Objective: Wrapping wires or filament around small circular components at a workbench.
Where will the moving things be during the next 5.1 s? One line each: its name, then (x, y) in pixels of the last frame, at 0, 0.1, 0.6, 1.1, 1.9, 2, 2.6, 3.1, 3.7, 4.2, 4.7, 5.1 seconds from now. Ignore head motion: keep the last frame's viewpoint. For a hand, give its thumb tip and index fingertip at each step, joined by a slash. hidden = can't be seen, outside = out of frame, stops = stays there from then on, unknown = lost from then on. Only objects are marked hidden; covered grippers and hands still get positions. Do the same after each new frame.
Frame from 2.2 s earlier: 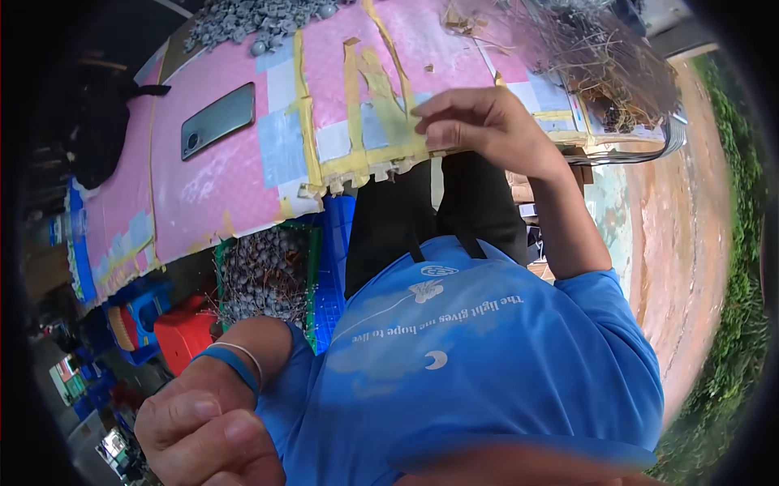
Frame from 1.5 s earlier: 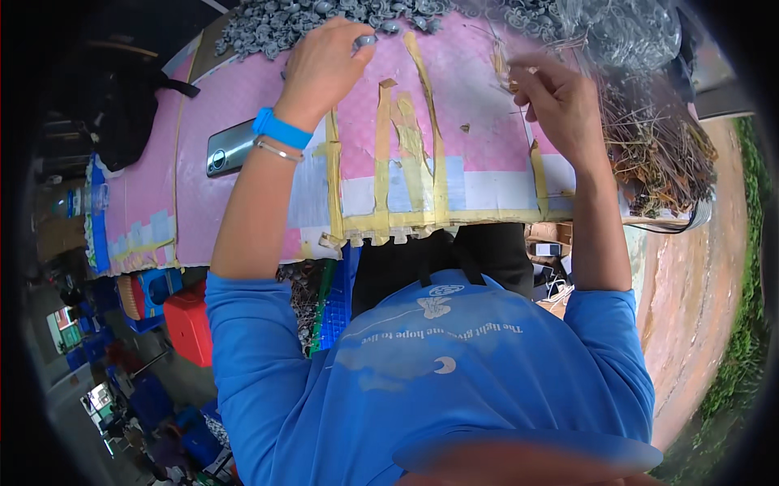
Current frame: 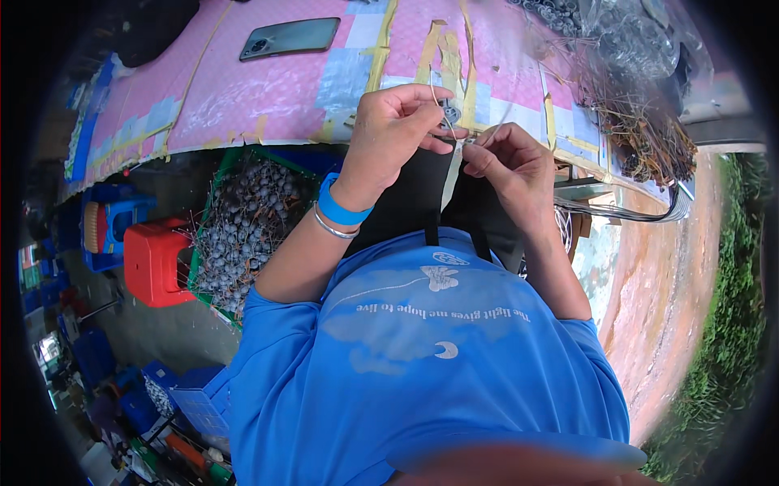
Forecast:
gray round plastic housing: (449, 113) (452, 113) (482, 164) (466, 159) (451, 145) (453, 144) (444, 144) (428, 133) (434, 147) (473, 132) (448, 135) (250, 233)
thin wire with pale filament: (460, 141) (458, 155) (488, 198) (490, 217) (485, 175) (487, 172) (488, 164) hidden hidden hidden (478, 112) (307, 257)
gray domed plastic cap: hidden hidden hidden hidden hidden hidden (490, 48) (444, 125) (443, 144) (479, 130) (451, 133) (251, 231)
left hand: (443, 107)/(452, 95) (442, 106)/(454, 98) (473, 149)/(485, 145) (460, 138)/(464, 135) (451, 161)/(455, 128) (452, 161)/(457, 127) (450, 161)/(447, 126) (437, 152)/(427, 113) (439, 158)/(440, 129) (467, 160)/(472, 109) (443, 154)/(433, 124) (252, 244)/(241, 232)
right hand: (468, 152)/(473, 145) (459, 162)/(464, 152) (501, 129)/(484, 127) (479, 121)/(464, 117) (546, 12)/(545, 9) (551, 16)/(546, 9) (497, 54)/(497, 50) (461, 134)/(456, 115) (454, 156)/(450, 138) (493, 127)/(467, 114) (475, 115)/(470, 111) (428, 138)/(414, 125)

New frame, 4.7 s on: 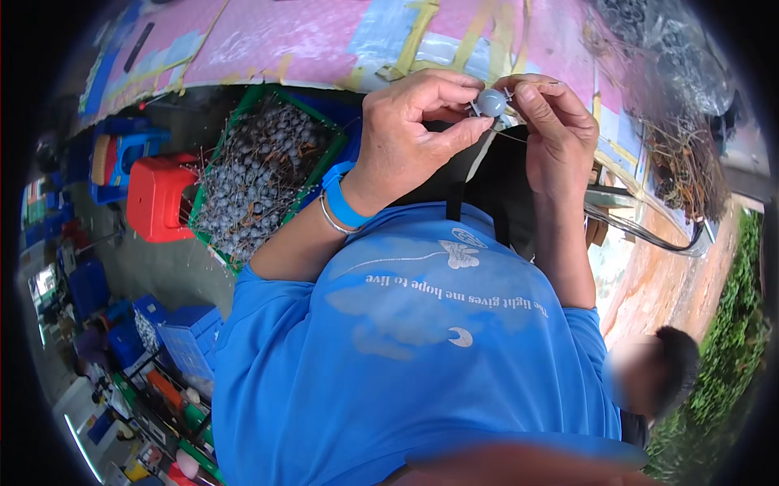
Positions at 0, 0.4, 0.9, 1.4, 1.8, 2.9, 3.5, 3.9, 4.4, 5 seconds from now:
gray round plastic housing: (488, 104) (255, 174) hidden hidden hidden hidden hidden hidden hidden hidden
thin wire with pale filament: (526, 87) (311, 207) hidden hidden hidden hidden hidden hidden hidden hidden
gray domed plastic cap: (492, 102) (256, 172) hidden hidden hidden hidden hidden hidden hidden hidden
gray round plastic housing: hidden hidden hidden hidden hidden (502, 65) (502, 78) (521, 132) (519, 132) (508, 89)
thin wire with pale filament: hidden hidden hidden hidden (587, 66) (579, 49) (514, 111) (528, 177) (523, 206) (555, 154)
left hand: (479, 123)/(475, 89) (256, 185)/(245, 171) outside/(312, 456) (542, 27)/(544, 18) outside (508, 78)/(517, 59) (494, 73)/(506, 62) (517, 114)/(532, 110) (516, 112)/(526, 109) (507, 107)/(513, 71)
right hand: (522, 90)/(517, 84) (465, 103)/(452, 87) (470, 134)/(460, 122) (599, 73)/(602, 65) (592, 66)/(599, 70) (575, 61)/(587, 54) (523, 118)/(534, 110) (537, 107)/(525, 96) (540, 93)/(530, 93) (514, 68)/(502, 65)

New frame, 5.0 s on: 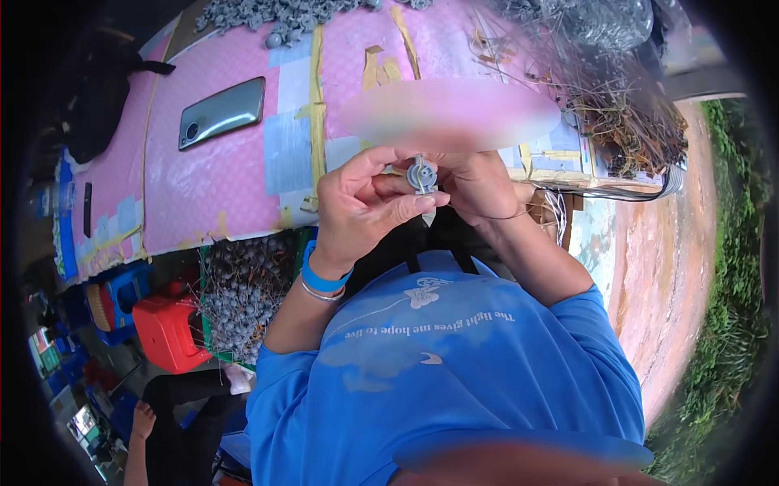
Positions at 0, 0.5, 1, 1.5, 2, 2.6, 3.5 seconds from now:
gray round plastic housing: (421, 176) (417, 180) (398, 196) (383, 193) (395, 201) (397, 186) (429, 190)
thin wire with pale filament: (489, 217) (463, 204) (449, 219) hidden hidden hidden (450, 174)
gray domed plastic cap: hidden hidden (433, 60) (399, 186) (405, 193) (406, 182) (433, 186)
left hand: (427, 197)/(419, 152) (424, 200)/(417, 160) (411, 215)/(395, 174) (398, 210)/(377, 171) (398, 206)/(392, 192) (388, 197)/(394, 162) (421, 206)/(410, 185)
right hand: (419, 141)/(407, 142) (484, 7)/(494, 6) (438, 59)/(437, 56) (415, 196)/(406, 172) (417, 204)/(410, 189) (429, 189)/(414, 168) (453, 193)/(443, 161)

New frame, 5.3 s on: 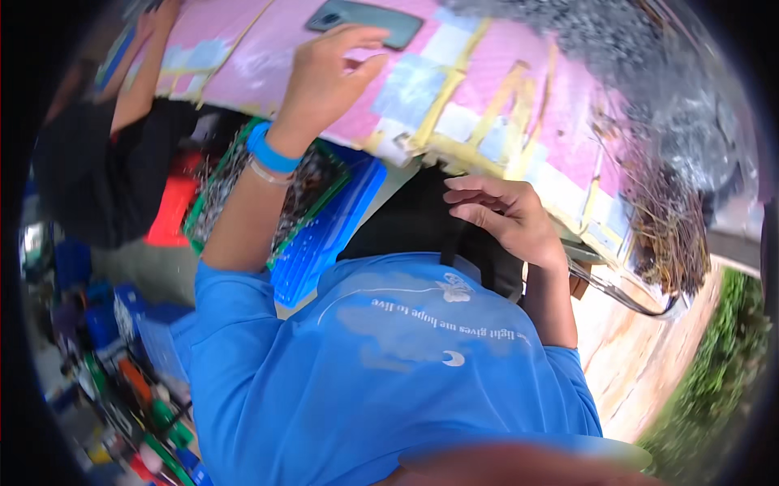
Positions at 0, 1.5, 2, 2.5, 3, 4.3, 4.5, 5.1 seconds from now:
gray round plastic housing: hidden (495, 152) (521, 155) (504, 154) (521, 213) (484, 160) (485, 152) (487, 171)
thin wire with pale filament: hidden (585, 117) (538, 167) (506, 194) (490, 278) (481, 215) (481, 211) (474, 231)
left hand: (384, 56)/(386, 34) (494, 158)/(505, 138) (521, 169)/(530, 140) (496, 147)/(511, 135) (518, 196)/(531, 192) (481, 178)/(492, 142) (483, 171)/(491, 131) (484, 191)/(493, 151)
right hand: (463, 211)/(454, 187) (561, 133)/(559, 128) (540, 172)/(544, 165) (511, 198)/(514, 194) (552, 192)/(541, 190) (586, 73)/(590, 73) (579, 76)/(586, 74) (507, 193)/(510, 172)

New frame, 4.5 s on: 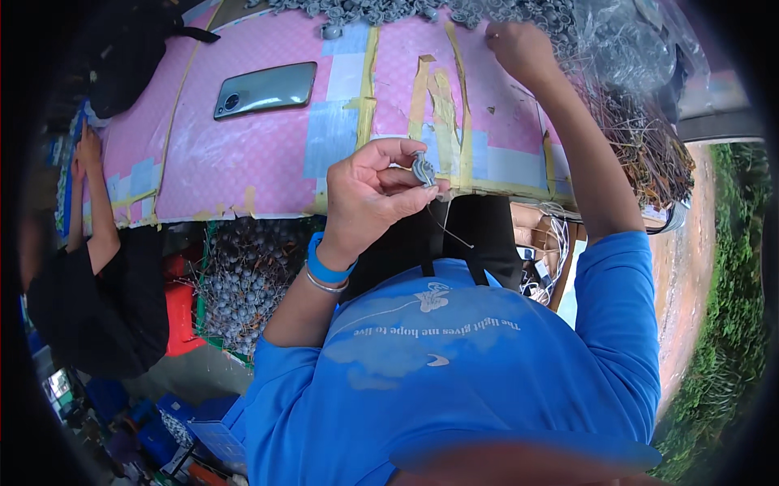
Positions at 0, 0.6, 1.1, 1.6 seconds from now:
gray round plastic housing: (424, 170) (431, 191) (446, 193) (465, 176)
thin wire with pale filament: (443, 228) (443, 251) hidden hidden
gray domed plastic cap: hidden (445, 190) (453, 190) (471, 173)
left hand: (430, 189)/(421, 148) (437, 211)/(428, 170) (445, 202)/(451, 171) (464, 200)/(461, 150)
right hand: (488, 41)/(494, 35) (457, 206)/(452, 184) (465, 195)/(459, 179) (482, 170)/(462, 158)

